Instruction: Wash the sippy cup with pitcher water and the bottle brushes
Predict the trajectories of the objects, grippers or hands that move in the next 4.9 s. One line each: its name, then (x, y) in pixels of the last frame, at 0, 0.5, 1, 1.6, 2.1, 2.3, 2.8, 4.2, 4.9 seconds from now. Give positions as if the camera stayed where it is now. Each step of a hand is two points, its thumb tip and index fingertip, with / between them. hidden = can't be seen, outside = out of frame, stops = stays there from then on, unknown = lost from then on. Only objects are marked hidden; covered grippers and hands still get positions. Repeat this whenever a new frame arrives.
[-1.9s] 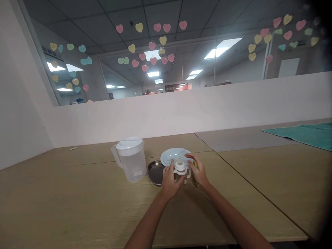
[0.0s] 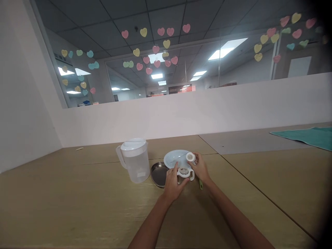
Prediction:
clear plastic pitcher: (136, 160) (136, 160) (136, 160) (136, 160) (136, 160) (136, 160) (136, 160) (149, 156) (151, 156)
white screw-on lid ring: (190, 157) (198, 153) (193, 160) (194, 160) (195, 158) (197, 158) (194, 162) hidden hidden
clear silicone spout: (191, 157) (200, 150) (194, 157) (194, 158) hidden hidden hidden hidden hidden
left hand: (188, 179)/(178, 163) (188, 179)/(178, 162) (188, 179)/(178, 163) (188, 179)/(178, 163) (188, 179)/(178, 163) (188, 179)/(178, 163) (188, 180)/(178, 162) (155, 164)/(150, 155) (155, 166)/(157, 156)
right hand: (188, 161)/(192, 154) (196, 154)/(200, 152) (190, 162)/(192, 159) (192, 163)/(192, 158) (195, 162)/(188, 157) (193, 162)/(185, 155) (190, 162)/(192, 152) (189, 165)/(192, 173) (189, 165)/(192, 174)

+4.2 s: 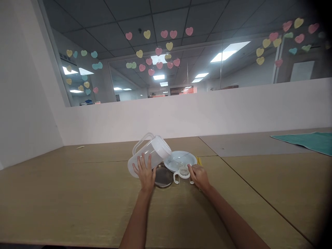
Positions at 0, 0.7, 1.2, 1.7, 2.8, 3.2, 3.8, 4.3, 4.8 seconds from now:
clear plastic pitcher: (149, 156) (151, 156) (151, 155) (159, 154) (161, 157) (154, 152) (136, 160) stops
left hand: (154, 165)/(150, 155) (155, 166)/(156, 156) (156, 165)/(150, 155) (160, 167)/(151, 159) (158, 169)/(157, 162) (157, 165)/(148, 158) (146, 163)/(128, 163) (161, 161)/(159, 154) (178, 167)/(182, 167)
right hand: (188, 166)/(191, 175) (188, 166)/(191, 175) (189, 166)/(191, 175) (188, 166)/(192, 175) (189, 166)/(192, 175) (189, 166)/(191, 175) (189, 166)/(192, 175) (199, 160)/(197, 167) unknown

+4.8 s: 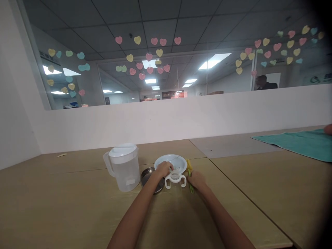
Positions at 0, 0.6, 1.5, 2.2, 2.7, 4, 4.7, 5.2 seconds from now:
yellow sponge bottle brush: (190, 162) (190, 158) (170, 165) (177, 160) (181, 162) (176, 168) (173, 165) (177, 164)
thin straw with white weight: hidden (166, 163) (153, 162) (149, 170) (152, 182) hidden hidden hidden
left hand: (169, 172)/(173, 171) (170, 162)/(170, 161) (155, 162)/(157, 161) (145, 161)/(145, 163) (151, 167)/(151, 170) (166, 171)/(167, 165) (160, 164)/(160, 160) (165, 168)/(161, 160)

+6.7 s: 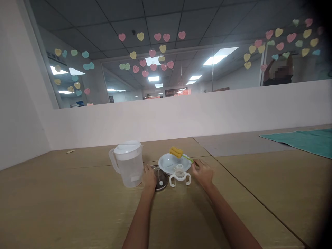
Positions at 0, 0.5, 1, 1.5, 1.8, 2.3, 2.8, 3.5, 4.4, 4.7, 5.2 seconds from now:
yellow sponge bottle brush: (184, 156) (186, 156) (186, 156) (184, 159) (180, 162) (182, 158) (182, 157) (180, 161) (181, 160) (178, 162) (178, 162)
clear silicone spout: hidden hidden (170, 165) (164, 165) (166, 166) hidden hidden (163, 166) stops
left hand: (153, 176)/(151, 166) (169, 165)/(172, 164) (171, 166)/(172, 165) (167, 161)/(165, 165) (167, 166)/(168, 169) (165, 167)/(167, 169) (165, 166)/(166, 168) (164, 165)/(164, 165) (164, 165)/(162, 157) stops

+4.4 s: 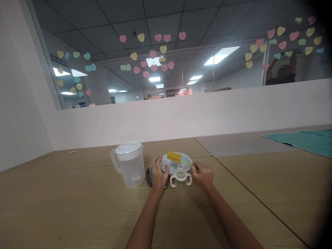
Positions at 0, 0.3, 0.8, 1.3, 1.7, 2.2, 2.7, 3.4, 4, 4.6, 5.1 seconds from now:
yellow sponge bottle brush: (182, 160) (179, 163) (178, 162) (177, 162) (180, 161) (188, 154) (187, 155) (186, 151) (184, 155) (179, 159) (185, 155)
clear silicone spout: (163, 165) (164, 165) (164, 165) (163, 165) (163, 165) (164, 165) (179, 167) (167, 165) (162, 162) (162, 159) (154, 165)
left hand: (165, 165)/(163, 158) (165, 166)/(163, 157) (166, 166)/(163, 157) (165, 166)/(162, 157) (165, 165)/(161, 157) (167, 165)/(163, 157) (182, 172)/(181, 161) (169, 163)/(170, 159) (163, 163)/(163, 161) (161, 162)/(162, 161) (156, 162)/(157, 169)
right hand: (195, 165)/(193, 166) (193, 167)/(190, 167) (193, 166)/(190, 166) (192, 167)/(189, 165) (194, 165)/(191, 164) (197, 160)/(195, 160) (183, 163)/(184, 167) (191, 157)/(186, 162) (191, 162)/(192, 162) (188, 164)/(189, 163) (192, 161)/(194, 161)

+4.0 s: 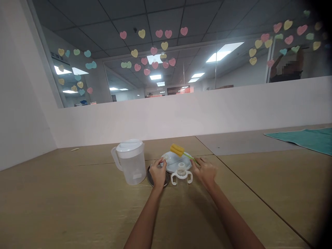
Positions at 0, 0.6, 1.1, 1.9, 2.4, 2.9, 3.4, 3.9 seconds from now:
yellow sponge bottle brush: (185, 154) (179, 157) (186, 154) (187, 157) (190, 161) (190, 162) (185, 165) (181, 166)
clear silicone spout: (162, 160) (162, 157) (154, 163) (156, 169) hidden hidden hidden hidden
left hand: (164, 161)/(164, 159) (162, 160)/(162, 159) (156, 160)/(157, 166) (159, 169)/(155, 171) (159, 163)/(159, 165) (160, 163)/(161, 163) (164, 164)/(165, 166) (170, 166)/(167, 163)
right hand: (192, 160)/(193, 160) (189, 162)/(190, 162) (193, 159)/(194, 160) (196, 162)/(195, 162) (198, 164)/(196, 166) (198, 164)/(194, 165) (193, 166)/(190, 168) (190, 166)/(186, 166)

